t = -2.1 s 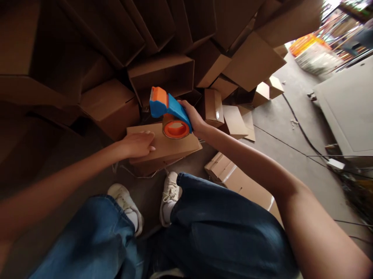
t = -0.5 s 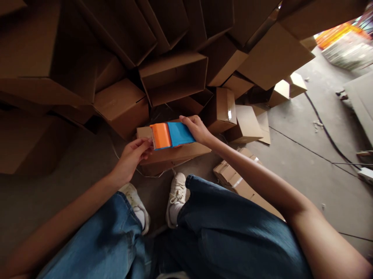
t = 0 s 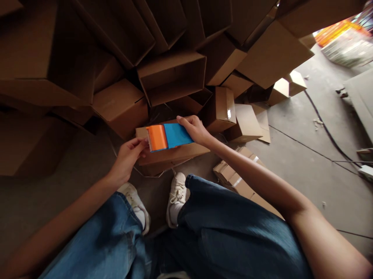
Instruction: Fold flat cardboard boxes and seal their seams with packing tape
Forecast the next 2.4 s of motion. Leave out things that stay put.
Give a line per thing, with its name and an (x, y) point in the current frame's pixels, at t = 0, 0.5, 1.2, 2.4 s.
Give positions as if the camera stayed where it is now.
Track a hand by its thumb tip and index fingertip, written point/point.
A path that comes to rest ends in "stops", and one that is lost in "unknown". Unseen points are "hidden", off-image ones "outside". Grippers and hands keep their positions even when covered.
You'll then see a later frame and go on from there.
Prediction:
blue and orange tape dispenser: (170, 136) (168, 137) (165, 136) (185, 132)
left hand: (153, 139)/(150, 144) (154, 144)/(149, 143) (147, 135)/(142, 143) (81, 141)/(74, 143)
right hand: (175, 115)/(191, 126) (174, 114)/(190, 126) (168, 115)/(188, 130) (188, 116)/(208, 126)

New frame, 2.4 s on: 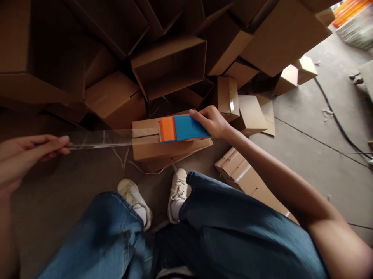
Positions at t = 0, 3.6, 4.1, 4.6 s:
blue and orange tape dispenser: (183, 128) (191, 124) hidden hidden
oblong cardboard box with closed flaps: (164, 145) (163, 139) stops
left hand: (72, 141)/(65, 143) (135, 137)/(110, 129) (137, 137)/(115, 128) (137, 137)/(115, 128)
right hand: (186, 109)/(208, 120) (185, 117)/(184, 118) unknown

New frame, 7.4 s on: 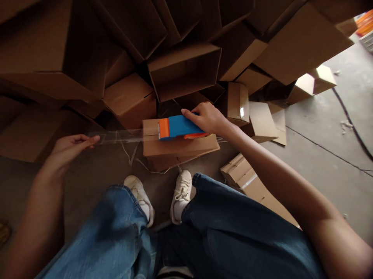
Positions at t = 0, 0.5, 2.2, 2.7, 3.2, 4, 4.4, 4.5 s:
blue and orange tape dispenser: (181, 126) (182, 127) (181, 127) (179, 128) (179, 128) (182, 128) (237, 118) (267, 116)
oblong cardboard box with closed flaps: (175, 142) (175, 142) hidden (172, 142) (172, 142) (177, 144) (182, 136) (183, 135)
left hand: (103, 139)/(93, 142) (108, 139)/(103, 144) unknown
right hand: (181, 110)/(193, 123) (181, 111)/(193, 124) (181, 111)/(195, 124) (180, 112)/(199, 123) (180, 112)/(199, 123) (179, 113)/(191, 124) (238, 101)/(256, 114) (260, 101)/(279, 114)

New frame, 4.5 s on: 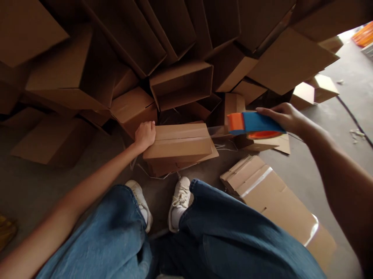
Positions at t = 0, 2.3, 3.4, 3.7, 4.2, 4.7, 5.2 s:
blue and orange tape dispenser: (255, 124) (267, 131) (256, 132) (253, 133) (239, 138) (240, 141) (211, 144)
oblong cardboard box with closed flaps: (177, 141) (164, 147) stops
left hand: (153, 121)/(155, 129) (151, 168)/(162, 132) (152, 168)/(165, 137) (153, 168)/(165, 135) (153, 168)/(165, 137) (154, 167)/(168, 143) (154, 168)/(168, 143)
right hand: (248, 111)/(266, 122) (263, 124)/(276, 132) (252, 131)/(264, 132) (249, 132)/(263, 133) (236, 137)/(244, 135) (236, 139)/(243, 138) (207, 144)/(219, 144)

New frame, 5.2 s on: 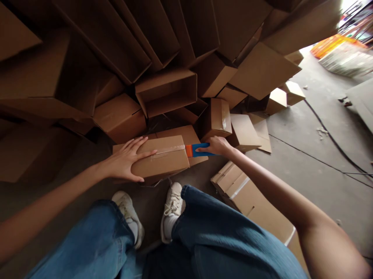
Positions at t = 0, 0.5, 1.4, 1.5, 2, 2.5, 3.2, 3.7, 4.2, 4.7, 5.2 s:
blue and orange tape dispenser: (199, 150) (195, 154) (191, 155) (191, 155) (190, 154) (191, 147) (192, 140) (187, 140) stops
oblong cardboard box with closed flaps: (153, 157) (150, 156) (150, 157) (150, 157) (149, 157) (151, 155) (129, 144) (153, 143) (153, 145) (152, 153) (151, 160)
left hand: (143, 179)/(156, 151) (164, 176)/(164, 141) (164, 174)/(165, 141) (164, 173)/(165, 141) (164, 173)/(163, 141) (165, 173)/(166, 141) (137, 165)/(147, 124) (164, 141)/(164, 125) (149, 142)/(146, 129) (149, 151)/(144, 137) (127, 144)/(115, 132)
right hand: (196, 149)/(208, 149) (195, 161)/(201, 153) (188, 163)/(196, 153) (188, 163)/(196, 153) (187, 162)/(194, 150) (183, 164)/(187, 158) (188, 150)/(190, 145) (172, 103)/(169, 96) (159, 143)/(164, 127) (158, 150)/(165, 136) (157, 158)/(165, 143)

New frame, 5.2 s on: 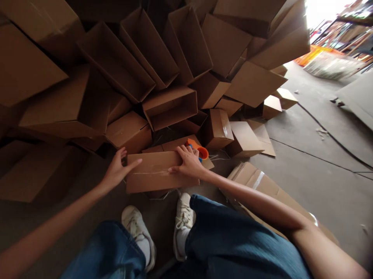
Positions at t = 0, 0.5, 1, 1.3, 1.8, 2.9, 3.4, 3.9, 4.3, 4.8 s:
left hand: (140, 157)/(127, 147) (149, 168)/(131, 147) (149, 174)/(130, 151) (149, 175)/(133, 153) (139, 174)/(136, 157) (129, 180)/(135, 156) (131, 182)/(136, 158) (144, 176)/(134, 156) (145, 176)/(133, 157) (147, 171)/(134, 155)
right hand: (168, 168)/(173, 154) (169, 172)/(173, 157) (169, 171)/(173, 156) (170, 172)/(174, 156) (169, 172)/(173, 156) (168, 173)/(172, 158) (168, 172)/(172, 157) (174, 168)/(193, 138) (175, 168)/(188, 147) (175, 171)/(189, 143)

